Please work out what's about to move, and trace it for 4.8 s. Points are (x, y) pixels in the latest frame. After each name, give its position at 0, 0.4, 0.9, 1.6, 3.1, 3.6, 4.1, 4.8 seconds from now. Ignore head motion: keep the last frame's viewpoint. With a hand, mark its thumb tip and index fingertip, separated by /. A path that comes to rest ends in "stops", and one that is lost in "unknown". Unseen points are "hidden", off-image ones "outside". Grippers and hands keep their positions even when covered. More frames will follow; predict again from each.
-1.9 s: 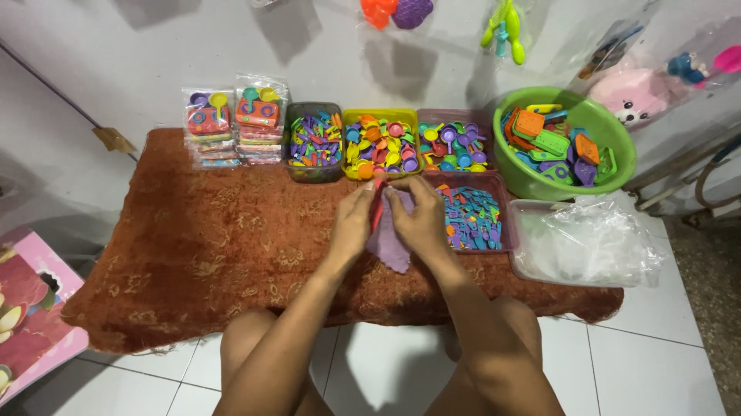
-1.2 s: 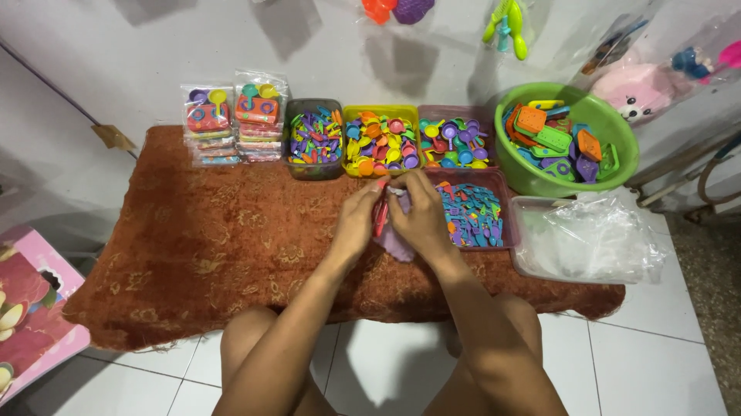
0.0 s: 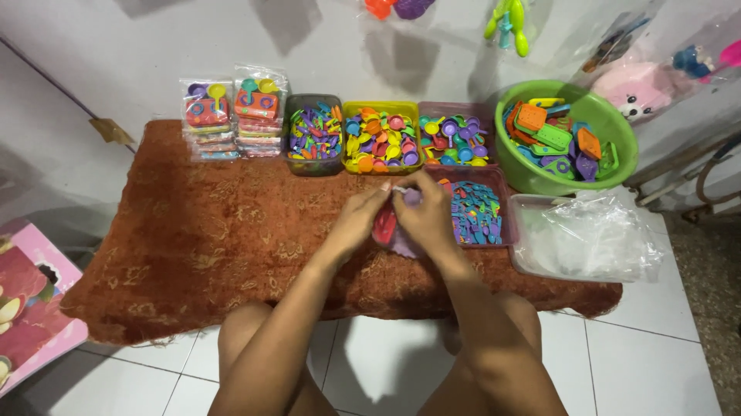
red toy stove: (384, 224) (391, 197) (391, 197) (391, 201) (387, 214) stops
light purple cloth: (403, 232) (393, 236) (405, 227) (403, 245) (415, 236) (402, 213) (401, 241) (398, 229)
left hand: (392, 190)/(405, 201) (403, 215)/(397, 178) (385, 189)/(402, 203) (395, 196)/(391, 165) (378, 177)/(406, 186) (370, 170)/(402, 197) (369, 174)/(401, 214) (373, 178)/(394, 209)
right hand: (397, 195)/(397, 188) (405, 195)/(404, 188) (402, 194)/(403, 186) (396, 196)/(399, 190) (401, 193)/(397, 189) (389, 203)/(382, 197) (390, 200)/(386, 198) (382, 205)/(378, 201)

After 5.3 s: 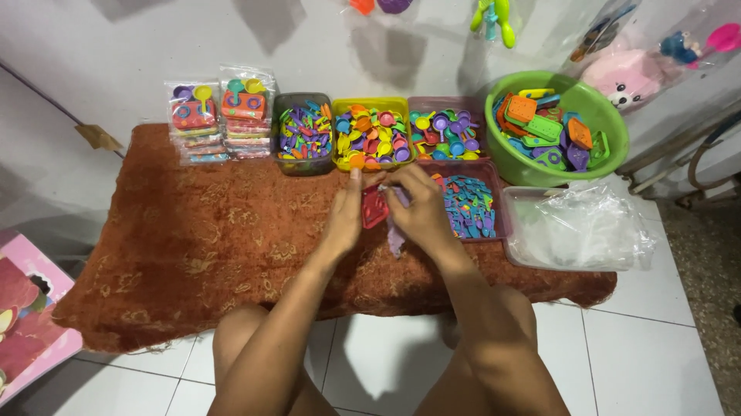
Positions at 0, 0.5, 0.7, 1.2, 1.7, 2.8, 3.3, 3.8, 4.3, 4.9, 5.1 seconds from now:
red toy stove: (374, 207) (365, 197) (366, 198) (364, 193) (365, 193) (363, 192) (366, 200) (364, 194) (359, 190) (342, 178) (338, 174)
light purple cloth: (395, 229) (381, 224) (377, 236) (376, 237) (375, 242) (385, 236) (390, 232) (384, 231) (369, 228) (376, 222) (389, 205)
left hand: (359, 174)/(391, 177) (350, 172)/(381, 168) (353, 172)/(382, 159) (345, 175)/(372, 156) (349, 171)/(382, 160) (342, 168)/(379, 156) (348, 178)/(380, 160) (345, 176)/(374, 154) (333, 173)/(369, 154) (309, 153)/(340, 144) (307, 143)/(331, 159)
right hand: (388, 190)/(385, 187) (369, 200)/(365, 197) (374, 194)/(370, 189) (371, 201)/(367, 198) (364, 209)/(361, 206) (378, 197)/(375, 195) (376, 195)/(374, 190) (377, 195)/(373, 191) (370, 205)/(363, 203) (390, 186)/(389, 169) (409, 173)/(410, 167)

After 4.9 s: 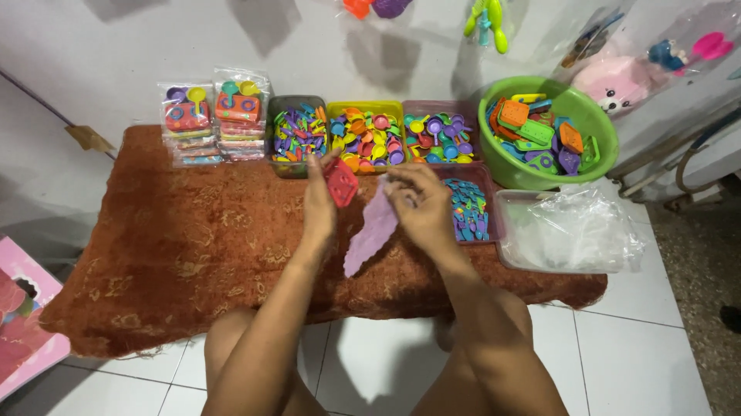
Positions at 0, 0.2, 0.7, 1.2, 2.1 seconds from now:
red toy stove: (340, 183) (337, 179) (371, 187) (373, 208) (376, 238)
light purple cloth: (374, 226) (387, 210) (389, 209) (375, 184) (412, 194)
left hand: (309, 157)/(339, 150) (307, 148)/(330, 164) (356, 170)/(377, 187) (347, 182)/(366, 190) (355, 201)/(370, 210)
right hand: (388, 191)/(387, 174) (406, 178)/(408, 173) (401, 180)/(402, 176) (367, 213)/(365, 212) (423, 184)/(423, 177)

